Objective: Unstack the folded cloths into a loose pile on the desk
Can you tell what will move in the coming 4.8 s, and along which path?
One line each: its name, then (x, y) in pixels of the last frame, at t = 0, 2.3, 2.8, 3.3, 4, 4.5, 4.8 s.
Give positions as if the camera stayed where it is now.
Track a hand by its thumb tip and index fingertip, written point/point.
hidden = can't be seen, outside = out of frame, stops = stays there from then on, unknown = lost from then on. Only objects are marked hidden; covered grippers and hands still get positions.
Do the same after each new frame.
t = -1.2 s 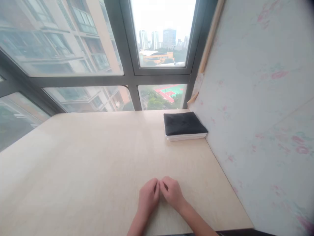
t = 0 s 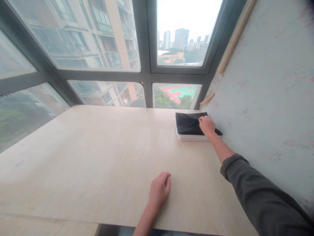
black cloth: (194, 124) (136, 164) (82, 131) (99, 150) (110, 162) (103, 162) (97, 165)
right hand: (200, 120)/(199, 121) (145, 126)/(147, 128) (87, 57)/(83, 64) (175, 124)/(171, 122) (197, 125)/(195, 125) (198, 119)/(196, 117) (198, 125)/(197, 126)

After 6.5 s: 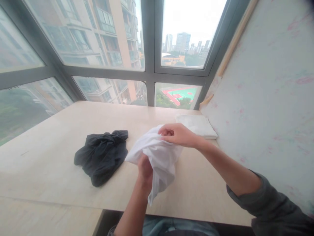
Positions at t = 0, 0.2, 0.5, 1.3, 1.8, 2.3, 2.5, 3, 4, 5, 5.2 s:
bluish-white cloth: (158, 156) (159, 156) (158, 146) (107, 156) (103, 153) stops
cream cloth: (199, 125) (199, 125) (199, 125) (199, 125) (199, 125) (200, 117) (199, 118) (204, 105) (215, 133) (109, 139) (106, 139)
left hand: (152, 149)/(161, 144) (153, 148)/(158, 148) (133, 162)/(139, 159) (96, 185)/(92, 179) (126, 152)/(119, 143) (154, 159)/(157, 159) (154, 159)/(156, 159) (154, 159)/(156, 158) (150, 158)/(152, 154) unknown
right hand: (162, 138)/(160, 136) (162, 126)/(161, 127) (172, 80)/(169, 78) (150, 132)/(145, 135) (198, 130)/(193, 127) (195, 127)/(192, 125) (196, 127)/(193, 128) (208, 105)/(204, 104) (202, 92)/(198, 101) (192, 152)/(188, 151) (192, 152)/(188, 151)

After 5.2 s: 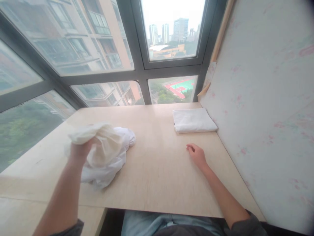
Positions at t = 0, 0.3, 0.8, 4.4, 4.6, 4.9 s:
cream cloth: (101, 144) (108, 151) (101, 153) hidden hidden hidden
white cloth with gray print: (194, 120) (194, 120) (194, 120) (83, 122) (98, 156) (98, 156)
left hand: (101, 140)/(97, 137) (107, 150)/(101, 141) (158, 159)/(159, 160) (54, 166)/(43, 164) (65, 174)/(50, 169) (130, 174)/(133, 170)
right hand: (190, 148)/(186, 147) (190, 147)/(187, 146) (196, 123)/(191, 118) (75, 56)/(60, 55) (119, 122)/(106, 121) (182, 126)/(177, 123)

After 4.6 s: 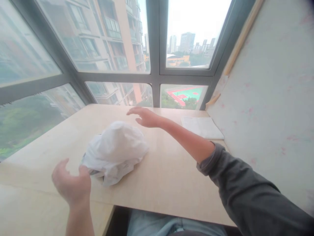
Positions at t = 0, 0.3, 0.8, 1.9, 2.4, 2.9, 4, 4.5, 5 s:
off-white cloth: (202, 127) (202, 127) (202, 127) (199, 127) (208, 107) (190, 143) (182, 137) (114, 129) (122, 144)
left hand: (84, 164)/(71, 156) (144, 171)/(146, 167) (168, 158)/(168, 161) stops
right hand: (140, 118)/(129, 117) (192, 131)/(187, 128) (204, 131)/(199, 124) (204, 132)/(202, 132) (225, 79)/(222, 79) (201, 92)/(199, 98) (211, 67)/(211, 77) (125, 71)/(115, 66) unknown

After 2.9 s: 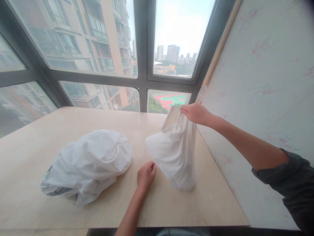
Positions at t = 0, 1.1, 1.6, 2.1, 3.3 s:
off-white cloth: (176, 147) (169, 142) (95, 136) (104, 152) (89, 153)
right hand: (186, 100)/(184, 104) (193, 78)/(194, 87) (110, 74)/(100, 68) unknown

